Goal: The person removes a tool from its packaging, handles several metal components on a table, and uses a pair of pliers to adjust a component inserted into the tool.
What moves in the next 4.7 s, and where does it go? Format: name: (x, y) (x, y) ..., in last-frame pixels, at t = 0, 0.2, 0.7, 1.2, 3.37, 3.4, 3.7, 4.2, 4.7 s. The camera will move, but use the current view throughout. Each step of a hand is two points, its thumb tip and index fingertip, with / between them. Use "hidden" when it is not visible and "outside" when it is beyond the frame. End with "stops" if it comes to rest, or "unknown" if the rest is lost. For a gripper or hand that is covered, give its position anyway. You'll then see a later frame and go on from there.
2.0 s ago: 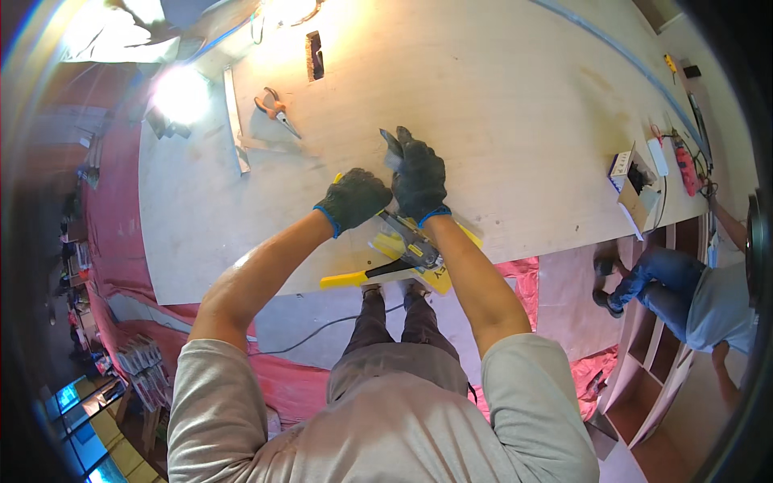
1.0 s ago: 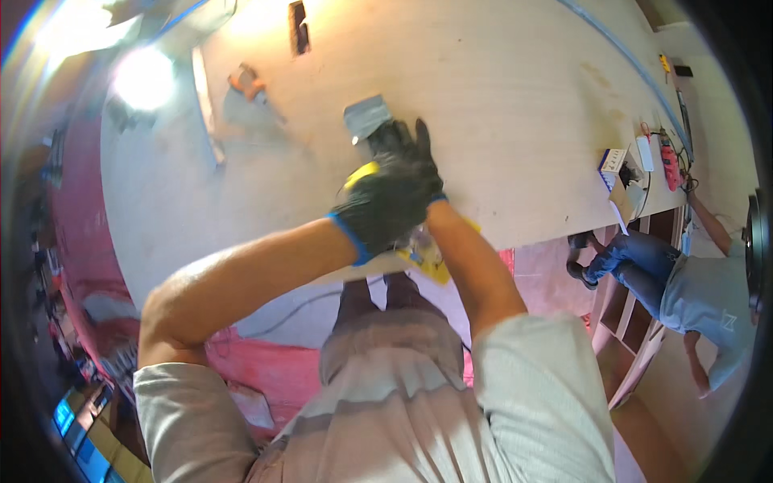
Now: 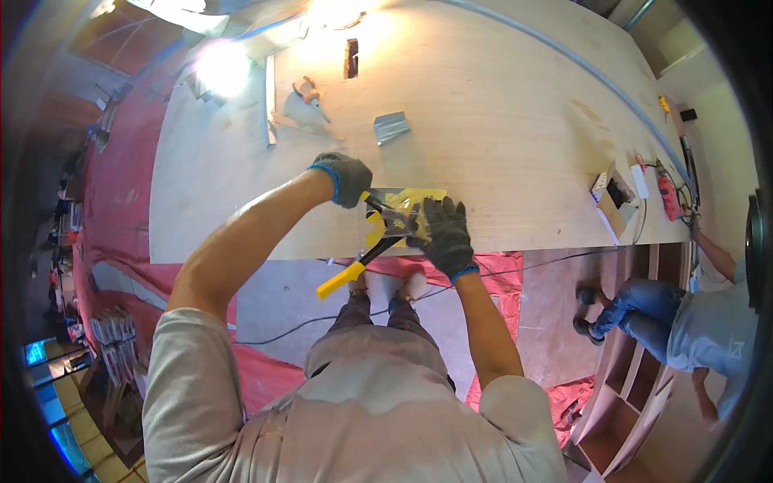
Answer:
black and yellow hand riveter: (386, 227) (382, 226) (307, 216) (266, 187) (266, 209) (268, 210) (269, 210) (297, 188) (342, 211)
yellow Stanley packaging card: (406, 215) (400, 215) (383, 233) (191, 338) stops
small flat metal wrench: hidden hidden hidden (275, 270) (371, 215) (369, 204) (359, 189) (380, 240) (354, 249)
left hand: (349, 199)/(355, 191) (337, 203)/(345, 193) (266, 235)/(256, 229) (273, 227)/(267, 236) (281, 233)/(288, 243) (281, 233)/(290, 243) (269, 233)/(289, 248) (266, 227)/(310, 245) (305, 237)/(334, 266)
right hand: (414, 237)/(430, 200) (413, 234)/(430, 199) (414, 235)/(429, 197) (450, 307)/(450, 308) (365, 249)/(370, 245) (358, 238)/(363, 233) (344, 216)/(344, 210) (338, 372)/(340, 334) (327, 253)/(329, 252)

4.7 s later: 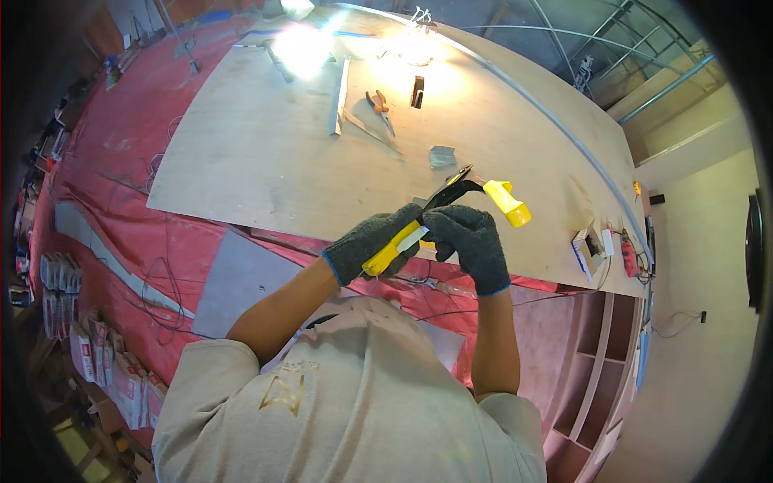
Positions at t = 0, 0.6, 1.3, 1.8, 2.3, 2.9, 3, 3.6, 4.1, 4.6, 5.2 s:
black and yellow hand riveter: (449, 193) (453, 194) (462, 206) (464, 213) (468, 216) (480, 212) (486, 210) (522, 207) (533, 215) (525, 195) (522, 190)
small flat metal wrench: (413, 238) (415, 241) (429, 244) (417, 258) (407, 264) (405, 270) (403, 272) (433, 267) (437, 268) (437, 262) (435, 253)
left hand: (412, 204)/(419, 238) (415, 208)/(423, 241) (421, 215)/(427, 249) (418, 223)/(422, 254) (415, 228)/(422, 254) (416, 235)/(423, 259) (419, 234)/(426, 259) (442, 228)/(441, 252) (450, 234)/(448, 247) (446, 226)/(449, 230) (444, 218)/(448, 227)
right hand: (435, 219)/(428, 222) (436, 222)/(430, 214) (450, 237)/(441, 223) (451, 265)/(442, 248) (439, 264)/(429, 247) (433, 268)/(424, 244) (433, 264)/(431, 238) (463, 271)/(464, 242) (476, 272)/(474, 246) (473, 258)/(474, 232) (464, 249)/(465, 222)

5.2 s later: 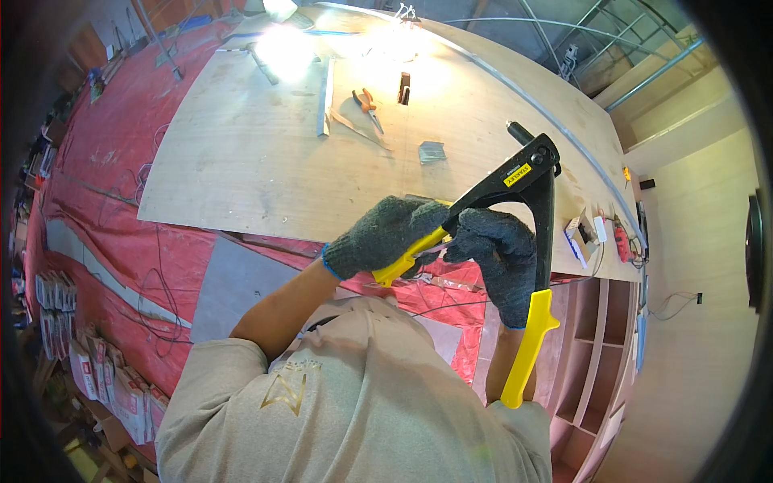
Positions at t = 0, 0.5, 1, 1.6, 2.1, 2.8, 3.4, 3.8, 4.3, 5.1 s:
black and yellow hand riveter: (516, 184) (516, 188) (513, 188) (518, 192) (498, 174) (497, 158) (504, 174) (439, 165) (403, 186) (247, 147)
small flat metal wrench: (431, 250) (430, 259) (431, 255) (430, 256) (431, 246) (430, 232) (423, 256) (392, 233) hidden hidden
left hand: (439, 216)/(443, 223) (441, 223)/(444, 227) (439, 221)/(443, 232) (442, 237)/(443, 229) (438, 202)/(442, 236) (437, 191)/(440, 225) (440, 202)/(448, 229) (403, 202)/(417, 221) (393, 219)/(395, 210) (265, 147)/(261, 141)
right hand: (462, 245)/(461, 218) (460, 249)/(458, 225) (462, 248)/(460, 225) (464, 250)/(459, 226) (453, 226)/(451, 211) (463, 218)/(459, 197) (456, 238)/(446, 217) (459, 232)/(463, 204) (429, 236)/(417, 201) (374, 133)/(386, 123)

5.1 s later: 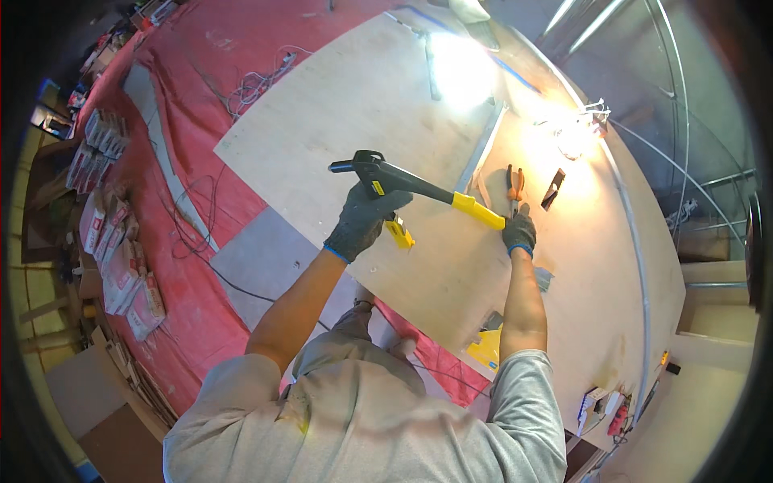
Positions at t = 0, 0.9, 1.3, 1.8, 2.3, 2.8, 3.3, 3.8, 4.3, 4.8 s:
black and yellow hand riveter: (386, 179) (415, 196) (415, 188) (419, 184) (405, 152) (408, 156) (405, 150) (424, 187) (418, 190) (430, 194)
orange-handled needle-nose pliers: (515, 193) (434, 201) (441, 209) (462, 244) (518, 300) (498, 303) (478, 299) (453, 272) (438, 254) (439, 256)
small flat metal wrench: hidden hidden hidden hidden (414, 233) (403, 249) (397, 250) hidden hidden hidden
left hand: (407, 195)/(406, 182) (428, 218)/(433, 191) (427, 210)/(427, 176) (433, 206)/(430, 187) (391, 148)/(416, 163) (382, 143)/(417, 156) (387, 133)/(415, 148) (436, 206)/(438, 174) (430, 206)/(428, 173) (442, 211)/(437, 176)
right hand: (507, 218)/(523, 214) (421, 227)/(418, 224) (428, 232)/(425, 230) (448, 270)/(452, 261) (488, 332)/(487, 313) (495, 291)/(501, 289) (466, 300)/(466, 277) (436, 285)/(460, 243) (425, 264)/(439, 235) (420, 264)/(440, 233)

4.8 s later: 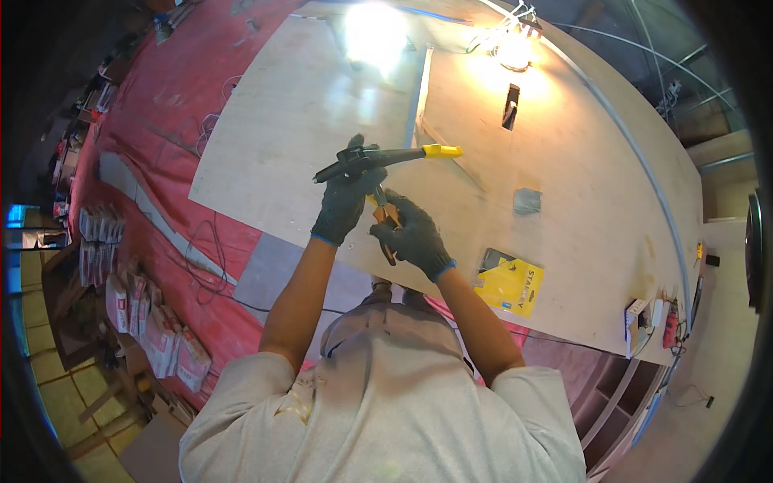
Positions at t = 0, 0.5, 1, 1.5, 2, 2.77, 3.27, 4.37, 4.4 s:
black and yellow hand riveter: (362, 161) (363, 161) (357, 149) (367, 149) (333, 132) (364, 144) (362, 153) (331, 139) (332, 139)
orange-handled needle-nose pliers: (385, 214) (388, 208) (395, 191) (399, 184) (435, 193) (403, 192) (400, 192) (438, 210) (434, 208)
left hand: (378, 171)/(364, 142) (376, 170)/(360, 134) (372, 154)/(356, 125) (387, 156)/(368, 118) (350, 142)/(353, 109) (380, 150)/(362, 110) (387, 157)/(363, 111) (356, 152)/(348, 117) (360, 152)/(351, 118)
right hand: (377, 229)/(390, 193) (378, 216)/(391, 180) (382, 208)/(396, 172) (390, 201)/(408, 164) (425, 211)/(444, 170) (394, 203)/(407, 167) (392, 202)/(408, 165) (450, 230)/(424, 193) (445, 226)/(422, 189)

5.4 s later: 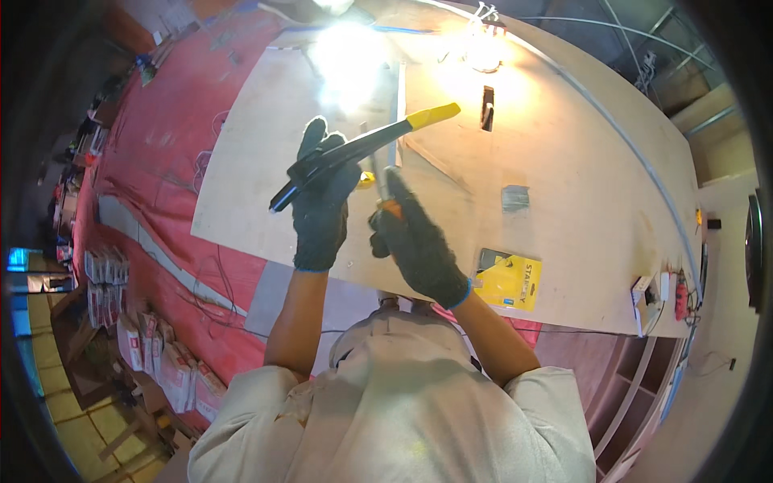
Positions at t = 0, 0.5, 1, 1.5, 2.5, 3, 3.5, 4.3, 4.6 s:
black and yellow hand riveter: (324, 164) (325, 152) (337, 180) (318, 198) (325, 194) (276, 208) (258, 215) (250, 211) (247, 209)
orange-handled needle-nose pliers: (386, 204) (411, 212) (412, 227) (369, 230) (367, 217) (415, 212) (395, 206) stops
small flat metal wrench: (376, 185) (377, 188) (374, 199) (344, 214) (350, 213) (345, 225) (334, 231) stops
left hand: (353, 170)/(312, 128) (349, 159)/(334, 142) (355, 185)/(346, 168) (335, 203)/(327, 188) (347, 200)/(343, 188) (286, 212)/(291, 201) (260, 223)/(271, 206) (253, 220)/(271, 206) (256, 204)/(265, 205)
right hand: (380, 218)/(382, 185) (398, 230)/(410, 200) (408, 243)/(418, 223) (372, 242)/(377, 223) (368, 226)/(371, 203) (397, 234)/(392, 205) (384, 244)/(377, 222) (389, 238)/(384, 222) (385, 238)/(377, 231)

